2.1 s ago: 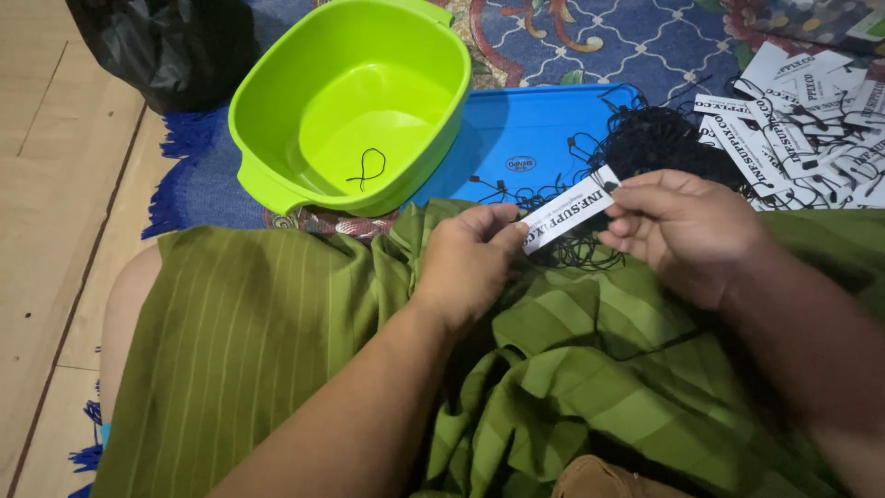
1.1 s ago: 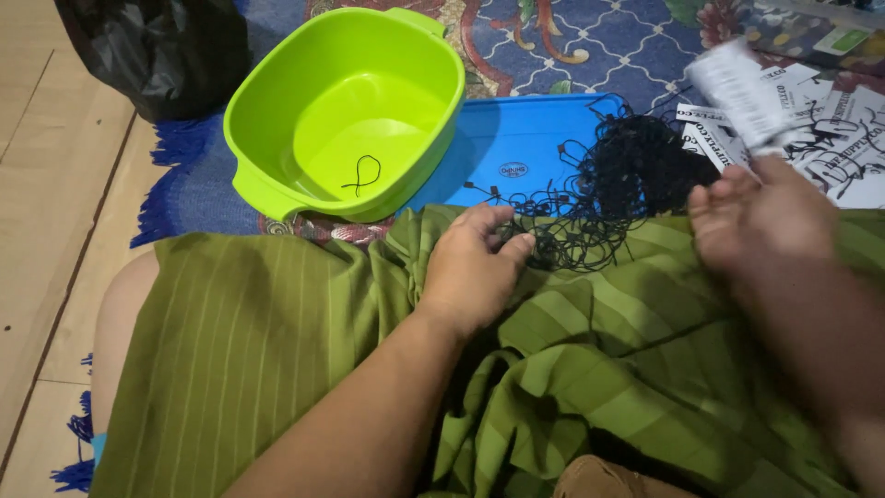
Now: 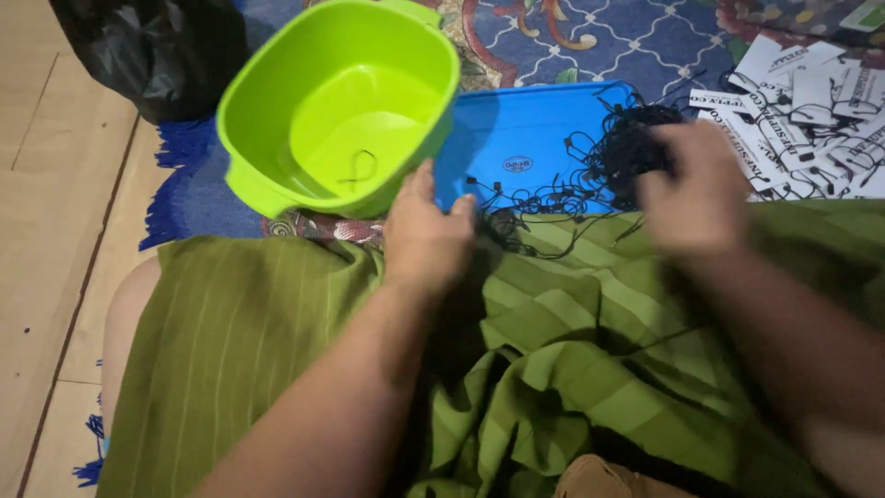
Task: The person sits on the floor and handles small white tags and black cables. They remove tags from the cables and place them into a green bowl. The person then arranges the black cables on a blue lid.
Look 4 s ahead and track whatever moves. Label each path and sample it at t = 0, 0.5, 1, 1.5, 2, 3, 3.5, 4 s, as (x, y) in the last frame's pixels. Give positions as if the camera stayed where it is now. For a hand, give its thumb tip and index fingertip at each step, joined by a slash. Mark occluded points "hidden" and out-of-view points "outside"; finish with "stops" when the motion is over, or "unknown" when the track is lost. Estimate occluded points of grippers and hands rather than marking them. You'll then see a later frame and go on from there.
green plastic bowl: (340, 108) (298, 87) (298, 87) (298, 87) (298, 87) (344, 117) (447, 186) (484, 10)
blue plastic lid: (521, 149) (531, 143) (565, 121) (665, 53) (517, 85) (549, 48) (493, 79) (453, 74)
tangled bunch of black cords: (639, 149) (713, 112) (755, 115) (723, 120) (717, 103) stops
left hand: (464, 204)/(423, 164) (413, 187)/(397, 176) (437, 170)/(434, 137) (570, 63)/outside (414, 147)/(411, 128) (446, 188)/(426, 162) (435, 215)/(433, 185) (262, 198)/(275, 223)
right hand: (662, 181)/(659, 136) (649, 174)/(656, 140) (696, 181)/(717, 146) (720, 153)/(745, 115) (689, 207)/(692, 169) (728, 109)/(712, 99) (657, 128)/(646, 128) (569, 143)/(568, 146)

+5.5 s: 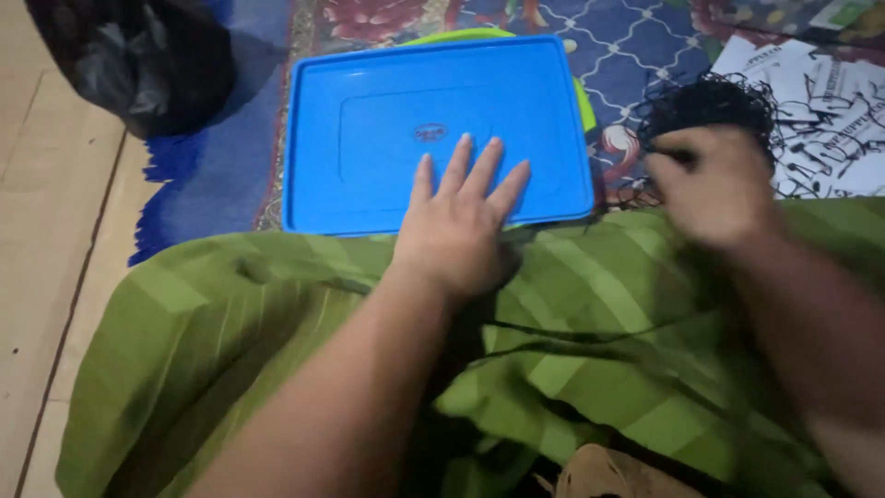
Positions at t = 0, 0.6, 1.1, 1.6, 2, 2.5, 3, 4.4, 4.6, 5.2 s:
black cord with clasp: hidden hidden (633, 153) (654, 128) (693, 159) (483, 152) (430, 176) stops
black cord with clasp: hidden hidden hidden hidden hidden hidden hidden hidden (563, 200) (564, 164)
left hand: (505, 256)/(519, 163) (518, 235)/(507, 175) (625, 185)/(604, 111) (569, 149)/(583, 148) (631, 220)/(633, 228) (390, 140)/(392, 144) (367, 169)/(361, 164) (533, 240)/(538, 187) (545, 245)/(544, 183) (557, 255)/(565, 206)
right hand: (659, 166)/(665, 147) (684, 204)/(690, 207) (667, 138)/(650, 130) (748, 93)/(742, 88) (809, 87)/(810, 76) (602, 147)/(593, 135) (532, 170)/(530, 162) (650, 181)/(645, 199) (569, 221)/(566, 236) (581, 127)/(575, 110)

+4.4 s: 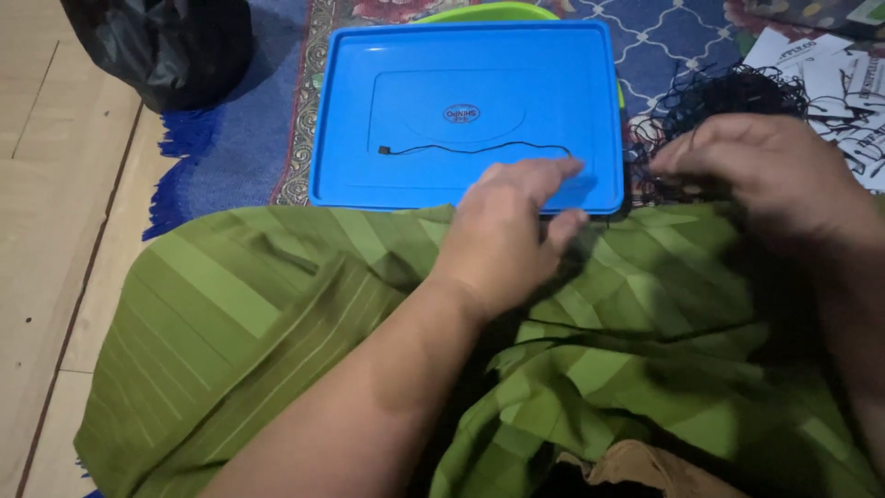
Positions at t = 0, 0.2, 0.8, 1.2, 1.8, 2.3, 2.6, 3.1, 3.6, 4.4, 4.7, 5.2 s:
black cord with clasp: hidden (609, 178) (620, 137) (596, 159) (482, 131) (477, 150) stops
black cord with clasp: hidden hidden hidden hidden hidden hidden hidden hidden hidden (578, 201) (551, 188) (534, 166)
left hand: (568, 222)/(575, 168) (580, 227)/(581, 164) (594, 237)/(601, 189) (559, 222)/(561, 234) (374, 141)/(376, 142) (377, 148)/(380, 146) (384, 151)/(380, 136) (490, 200)/(488, 187) (599, 218)/(604, 167) (560, 207)/(568, 204) (497, 171)/(512, 177) (426, 186)/(435, 177)
right hand: (689, 166)/(682, 184) (603, 205)/(599, 220) (629, 103)/(625, 84) (627, 105)/(621, 102) (601, 135)/(591, 135) (585, 157)/(581, 144) (673, 129)/(666, 126) (661, 184)/(663, 175) (610, 183)/(605, 156) (586, 225)/(581, 222) (594, 228)/(588, 213) (657, 161)/(649, 159)

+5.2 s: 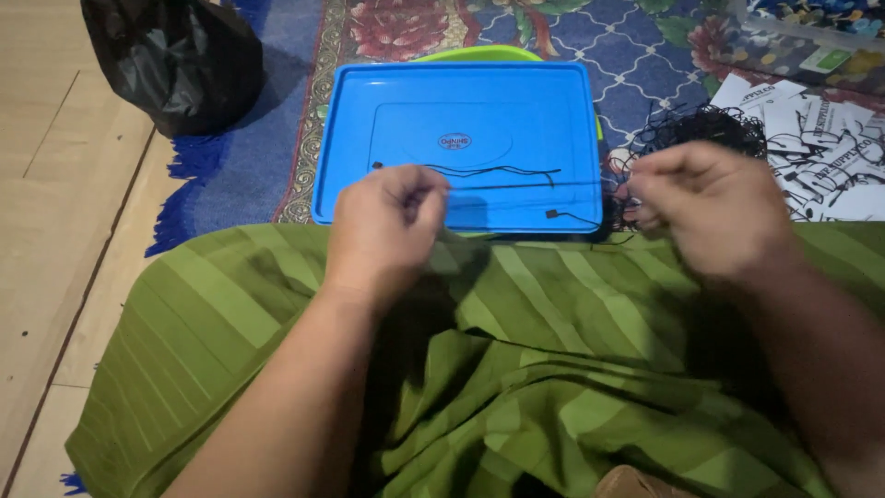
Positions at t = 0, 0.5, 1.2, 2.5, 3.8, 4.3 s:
black cord with clasp: (532, 185) (570, 205) (508, 206) (484, 173) stops
black cord with clasp: hidden hidden hidden hidden (512, 188) (483, 181)
left hand: (432, 200)/(440, 192) (538, 249)/(533, 249) (483, 208)/(489, 212) (525, 244)/(518, 208) (407, 182)/(406, 176) (389, 173)/(391, 175)
right hand: (646, 186)/(638, 184) (599, 200)/(604, 185) (532, 239)/(514, 211) (587, 224)/(580, 207) (616, 199)/(603, 200) (579, 186)/(576, 180)

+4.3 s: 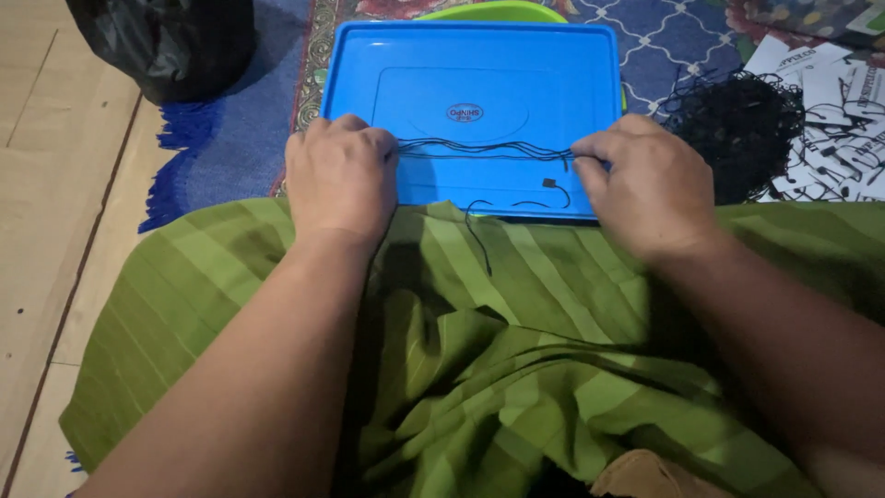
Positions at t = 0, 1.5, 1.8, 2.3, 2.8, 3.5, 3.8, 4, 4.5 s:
black cord with clasp: hidden (593, 198) (581, 210) (643, 181) (593, 210) (543, 150) (498, 147) (491, 145) (486, 151)
left hand: (384, 150)/(385, 153) (592, 238)/(594, 249) (593, 228)/(595, 242) (553, 215)/(548, 222) (575, 223)/(570, 220) (424, 153)/(424, 152) (379, 144)/(386, 142) (382, 148)/(385, 145) (459, 148)/(462, 137)
right hand: (587, 162)/(584, 155) (611, 199)/(593, 189) (605, 205)/(584, 195) (732, 157)/(733, 148) (586, 213)/(558, 201) (652, 161)/(648, 154) (597, 156)/(597, 154) (590, 155)/(590, 152) (637, 237)/(640, 227)

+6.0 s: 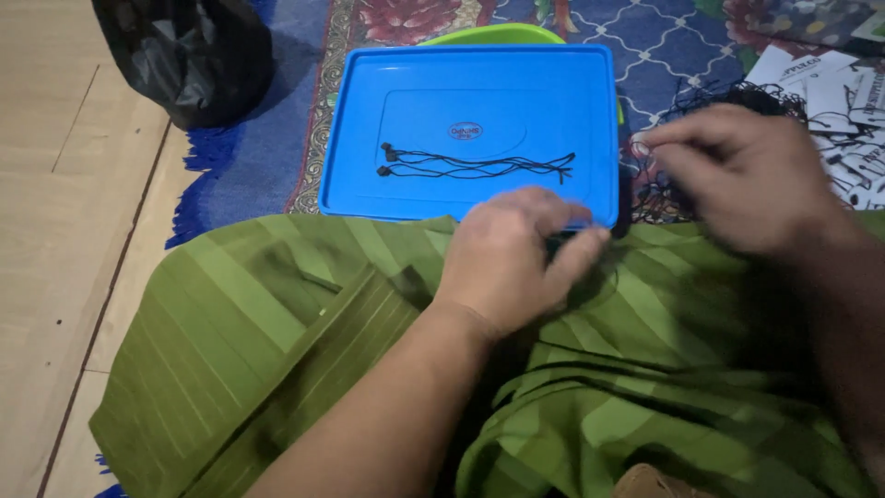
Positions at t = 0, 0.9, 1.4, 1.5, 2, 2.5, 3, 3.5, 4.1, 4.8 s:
black cord with clasp: (622, 173) (571, 173) (537, 169) (520, 167) (496, 155) (493, 173) stops
black cord with clasp: hidden hidden hidden hidden hidden hidden hidden (660, 184) (598, 210) (700, 172)
left hand: (592, 235)/(583, 224) (555, 186)/(545, 159) (504, 166)/(501, 171) (447, 148)/(449, 152) (383, 139)/(375, 149) (400, 154)/(387, 156) (546, 230)/(545, 234) (559, 227)/(558, 215) (582, 218)/(593, 226) (608, 255)/(613, 259)
right hand: (666, 156)/(649, 147) (595, 188)/(584, 169) (582, 195)/(568, 182) (601, 191)/(592, 183) (614, 155)/(610, 154) (695, 174)/(668, 128) (648, 234)/(649, 227) (691, 210)/(669, 185) (624, 205)/(617, 197) (807, 107)/(780, 107)

